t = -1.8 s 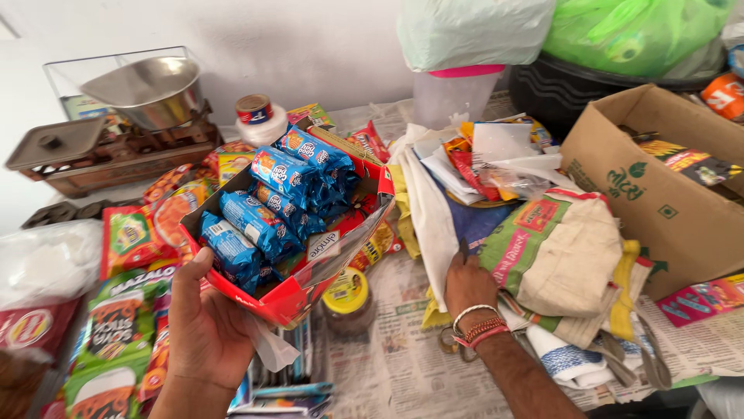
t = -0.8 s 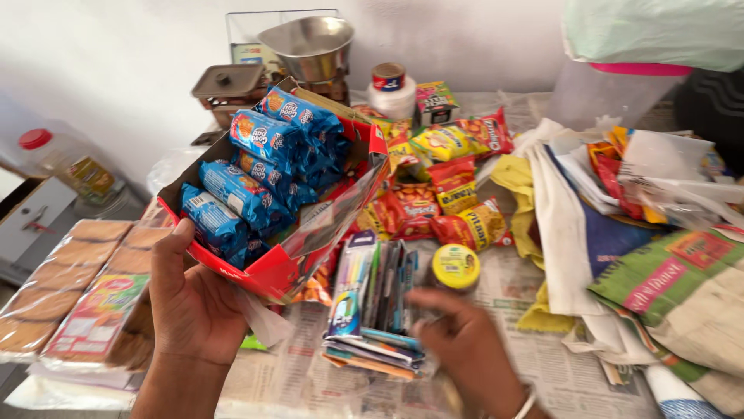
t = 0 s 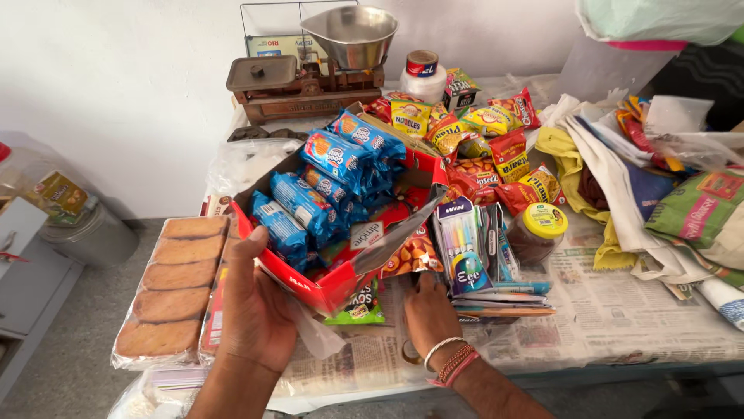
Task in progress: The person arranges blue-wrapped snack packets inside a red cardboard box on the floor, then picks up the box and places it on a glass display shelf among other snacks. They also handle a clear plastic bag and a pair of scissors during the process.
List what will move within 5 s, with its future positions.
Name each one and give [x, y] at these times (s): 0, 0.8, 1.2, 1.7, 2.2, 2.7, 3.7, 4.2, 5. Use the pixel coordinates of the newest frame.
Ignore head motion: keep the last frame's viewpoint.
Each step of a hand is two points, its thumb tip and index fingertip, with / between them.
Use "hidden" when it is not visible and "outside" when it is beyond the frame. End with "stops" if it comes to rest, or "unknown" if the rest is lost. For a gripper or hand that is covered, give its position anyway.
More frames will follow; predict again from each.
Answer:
red cardboard box of blue snack packets: [341, 209] [341, 214] [285, 241] [48, 321] outside outside outside outside outside
metal scissors with brass handles: [416, 326] [422, 307] [426, 319] stops
narrow clear plastic bag strip: [316, 334] [329, 336] [282, 385] outside outside outside outside outside outside
left hand: [255, 233]/[293, 224] [262, 245]/[294, 233] [195, 288]/[247, 268] outside/[3, 354] outside outside outside outside outside
right hand: [415, 309]/[415, 304] [412, 326]/[409, 308] [408, 205]/[390, 211] [159, 263]/[170, 247] outside outside outside outside outside

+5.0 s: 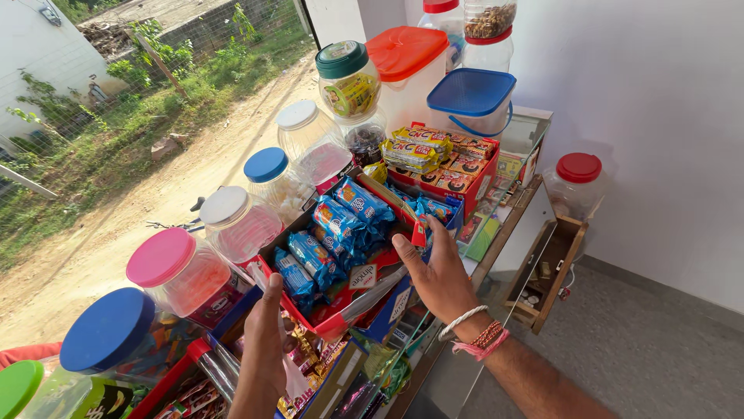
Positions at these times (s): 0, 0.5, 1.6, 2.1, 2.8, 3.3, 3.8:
red cardboard box of blue snack packets: [342, 250] [367, 263] stops
narrow clear plastic bag strip: [284, 349] [285, 298] hidden hidden hidden hidden hidden
left hand: [273, 277]/[285, 302] [310, 292]/[308, 272] unknown
right hand: [397, 242]/[432, 213] [452, 294]/[476, 252] unknown

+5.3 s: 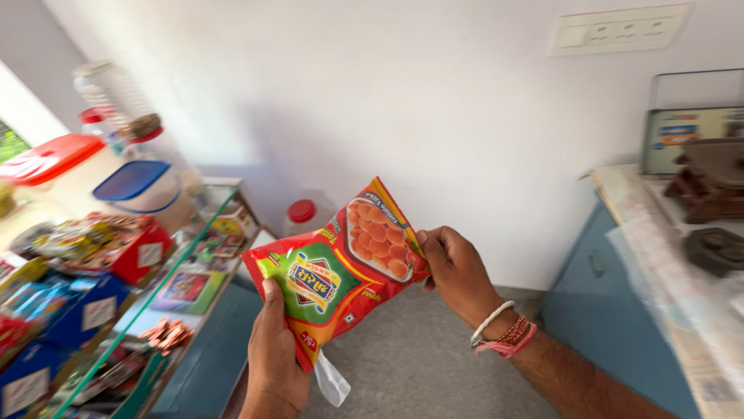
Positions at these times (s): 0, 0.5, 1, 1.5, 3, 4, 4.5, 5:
narrow clear plastic bag strip: [328, 377] [176, 409] outside outside outside outside [55, 295] [169, 308]
red and green snack packet: [337, 270] [154, 293] outside outside outside hidden hidden hidden
left hand: [266, 283]/[301, 278] [68, 339]/[112, 316] outside outside outside unknown
right hand: [421, 234]/[418, 254] [248, 224]/[245, 244] outside outside outside outside [46, 301]/[56, 311] [172, 312]/[185, 306]

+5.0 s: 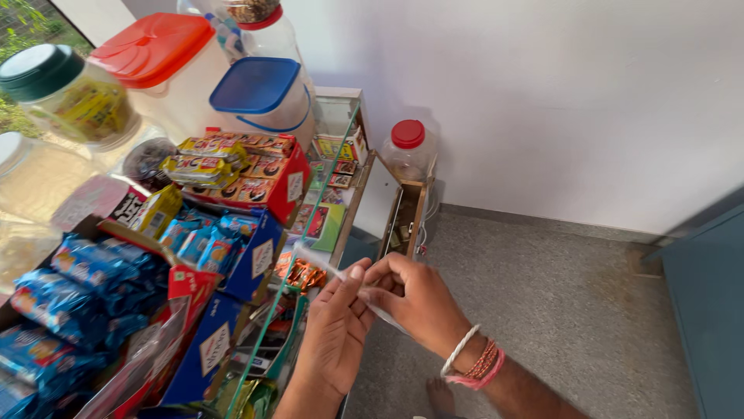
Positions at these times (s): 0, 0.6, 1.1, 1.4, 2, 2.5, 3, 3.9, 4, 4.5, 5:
red cardboard box of blue snack packets: [87, 320] [87, 320] [87, 320] [87, 320] [87, 320] [129, 287] [157, 286] outside outside outside outside
narrow clear plastic bag strip: [349, 283] [396, 290] [388, 323] [388, 295] [324, 241] [288, 294] [303, 292] outside outside outside outside
left hand: [345, 274]/[360, 266] [391, 275]/[401, 277] [395, 321]/[403, 329] [388, 288]/[392, 289] [314, 239]/[302, 218] [159, 366]/[95, 358] outside outside outside outside outside
right hand: [364, 290]/[370, 281] [411, 256]/[412, 256] [410, 247]/[408, 247] [400, 256]/[396, 260] [326, 248]/[322, 227] [286, 291]/[272, 290] [293, 299]/[292, 294] outside outside outside outside

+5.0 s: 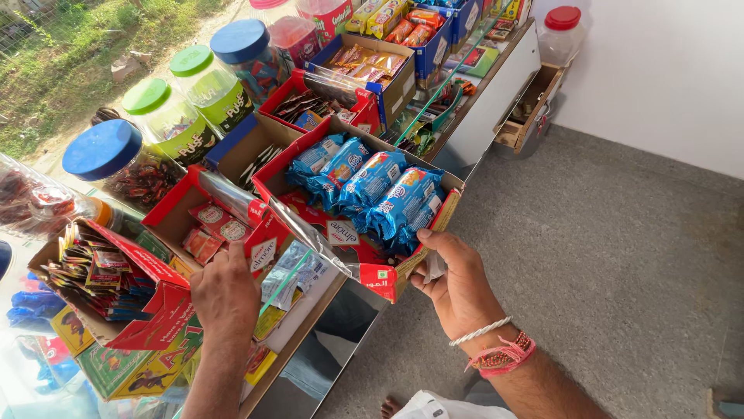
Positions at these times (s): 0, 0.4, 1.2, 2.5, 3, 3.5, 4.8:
red cardboard box of blue snack packets: [358, 200] [353, 200] [360, 205] [402, 194] [405, 193] [430, 179] [380, 124]
narrow clear plastic bag strip: [434, 267] [426, 263] [419, 268] [468, 255] [475, 249] [495, 230] [444, 161]
red cardboard box of red sachets: [215, 227] [204, 242] [170, 294] [148, 313] stops
blue cardboard box of green sachets: [253, 157] [253, 157] [253, 157] [231, 222] [222, 229] [225, 220] [268, 181]
red cardboard box of assorted dark sachets: [320, 107] [320, 107] [320, 107] [320, 107] [320, 107] [320, 107] [288, 151]
red KitKat box of sachets: [110, 285] [110, 285] [37, 367] [93, 366] stops
left hand: [242, 271]/[236, 250] [228, 281]/[221, 269] [198, 336]/[180, 311] [260, 257]/[245, 252] [261, 256]/[235, 267] [301, 229]/[269, 212] [307, 188]/[296, 185]
right hand: [428, 233]/[423, 234] [419, 230]/[416, 231] [412, 237]/[411, 231] [465, 219]/[460, 214] [471, 217]/[467, 217] [492, 198]/[487, 199] [439, 128]/[437, 129]

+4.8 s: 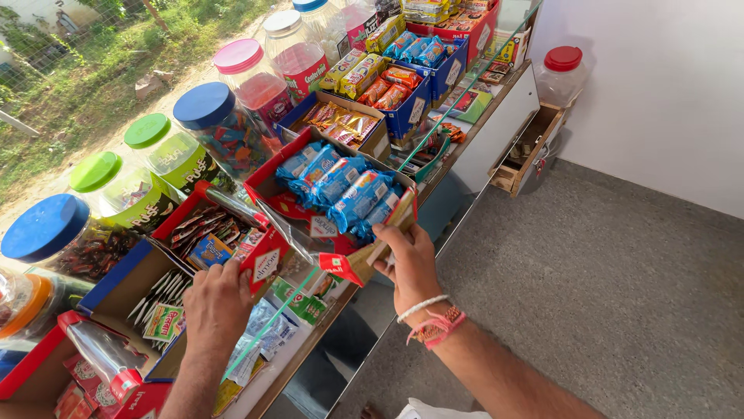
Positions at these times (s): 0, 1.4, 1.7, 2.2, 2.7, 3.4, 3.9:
red cardboard box of blue snack packets: [334, 200] [442, 132] [408, 141] [391, 134] [372, 147] [355, 121] [374, 134]
narrow clear plastic bag strip: [389, 261] [500, 185] [466, 188] [442, 174] [420, 162] [391, 146] hidden
red cardboard box of red sachets: [81, 378] [81, 378] [81, 378] [81, 378] [81, 378] [81, 378] outside
red cardboard box of assorted dark sachets: [221, 236] [241, 235] stops
blue cardboard box of gold chocolate packets: [337, 126] [330, 157] [305, 172] [302, 170] [301, 172] [303, 173] [314, 179]
left hand: [246, 272]/[237, 266] [352, 191]/[343, 186] [329, 207]/[317, 204] [323, 209]/[312, 205] [322, 212]/[311, 206] [318, 226]/[300, 206] [217, 378]/[158, 378]
right hand: [383, 226]/[387, 219] [498, 151]/[493, 155] [462, 156]/[458, 157] [436, 141]/[435, 146] [401, 152]/[405, 167] [366, 162]/[379, 145] [326, 241]/[326, 219]

